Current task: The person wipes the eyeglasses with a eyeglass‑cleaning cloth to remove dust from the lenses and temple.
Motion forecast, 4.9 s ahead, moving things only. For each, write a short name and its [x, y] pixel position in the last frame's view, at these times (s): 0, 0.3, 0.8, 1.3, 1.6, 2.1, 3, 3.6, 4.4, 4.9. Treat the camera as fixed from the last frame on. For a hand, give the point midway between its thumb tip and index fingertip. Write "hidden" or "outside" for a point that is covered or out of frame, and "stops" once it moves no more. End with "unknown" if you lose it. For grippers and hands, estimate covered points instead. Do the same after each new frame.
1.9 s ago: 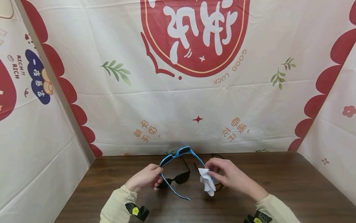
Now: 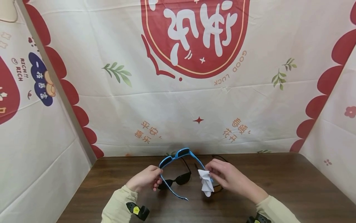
blue-framed sunglasses: [174, 158] [174, 158] [181, 160] [183, 162] [180, 161] [178, 160] [176, 158] [180, 158] [184, 160] [188, 162]
white cleaning cloth: [206, 182] [206, 179] [204, 171] [203, 172] [205, 177] [207, 183] [201, 192] [193, 203] [187, 199] [185, 194]
left hand: [168, 174] [169, 175] [173, 179] [175, 178] [173, 177] [171, 176] [171, 174] [173, 176] [178, 177] [181, 180]
right hand: [212, 173] [212, 168] [210, 161] [211, 162] [212, 167] [215, 174] [206, 183] [195, 193] [187, 190] [185, 186]

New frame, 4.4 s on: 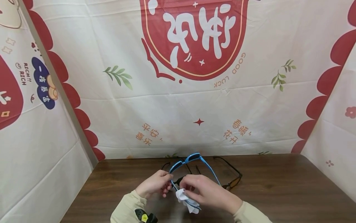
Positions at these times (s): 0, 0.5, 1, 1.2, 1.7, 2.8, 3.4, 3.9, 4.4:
blue-framed sunglasses: [185, 162] [189, 164] [193, 166] [193, 165] [192, 165] [186, 162] [182, 159] [182, 159] [188, 163]
white cleaning cloth: [188, 201] [186, 196] [187, 194] [187, 194] [187, 197] [195, 207] [203, 208] [198, 210] [192, 205]
left hand: [178, 179] [182, 182] [185, 185] [186, 185] [187, 184] [181, 180] [176, 177] [177, 178] [184, 182]
right hand: [188, 192] [186, 188] [185, 185] [186, 185] [189, 189] [198, 199] [205, 199] [200, 201] [193, 196]

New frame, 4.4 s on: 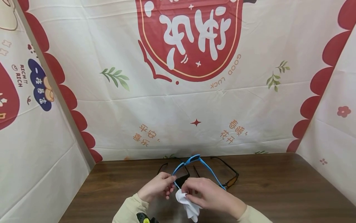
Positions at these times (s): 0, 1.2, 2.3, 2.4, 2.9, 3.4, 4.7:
blue-framed sunglasses: [185, 164] [191, 167] [179, 159] [179, 159] [182, 159] [190, 162] [152, 150]
white cleaning cloth: [189, 205] [182, 198] [195, 207] [196, 207] [196, 205] [184, 197] [214, 193]
left hand: [181, 182] [187, 185] [176, 181] [176, 181] [179, 182] [187, 184] [148, 173]
right hand: [189, 196] [185, 189] [198, 202] [199, 202] [198, 201] [189, 192] [219, 186]

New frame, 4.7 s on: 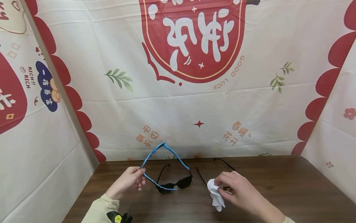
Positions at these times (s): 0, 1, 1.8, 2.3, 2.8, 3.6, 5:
blue-framed sunglasses: [155, 151] [125, 149] [133, 164] [137, 178] stops
white cleaning cloth: [216, 195] [228, 192] [228, 195] [228, 196] [230, 197] [234, 198] [229, 198]
left hand: [151, 173] [122, 167] [125, 177] [128, 188] [132, 185] [163, 187] [167, 185]
right hand: [221, 187] [235, 184] [235, 188] [235, 189] [236, 190] [239, 191] [235, 191]

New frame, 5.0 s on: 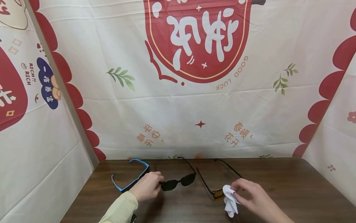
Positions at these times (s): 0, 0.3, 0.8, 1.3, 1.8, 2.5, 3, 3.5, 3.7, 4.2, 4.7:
black sunglasses with dark lenses: [179, 181] [185, 175] [196, 172] [195, 174] [199, 171] [197, 171] [198, 172] [199, 171] [201, 172] [198, 175] [199, 178]
white cleaning cloth: [230, 200] [224, 197] [209, 189] [200, 184] [189, 193] [196, 185] [191, 197] [196, 188] [190, 195] [204, 191] [215, 172]
left hand: [167, 186] [174, 184] [185, 186] [189, 191] [189, 191] [189, 193] [188, 191] [190, 193] [192, 193] [189, 192] [189, 194]
right hand: [237, 193] [230, 188] [217, 181] [204, 175] [193, 190] [201, 178] [196, 193] [200, 182] [194, 190] [210, 184] [222, 165]

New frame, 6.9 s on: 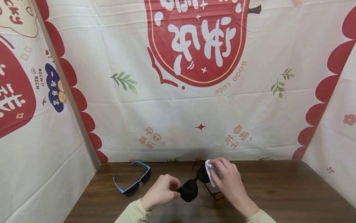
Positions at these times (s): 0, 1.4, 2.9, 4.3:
black sunglasses with dark lenses: [196, 180] [196, 177] [186, 161] [197, 164]
white cleaning cloth: [210, 172] [204, 169] [190, 178] [184, 177]
left hand: [185, 194] [186, 193] [183, 175] [189, 188]
right hand: [215, 167] [209, 167] [196, 173] [186, 172]

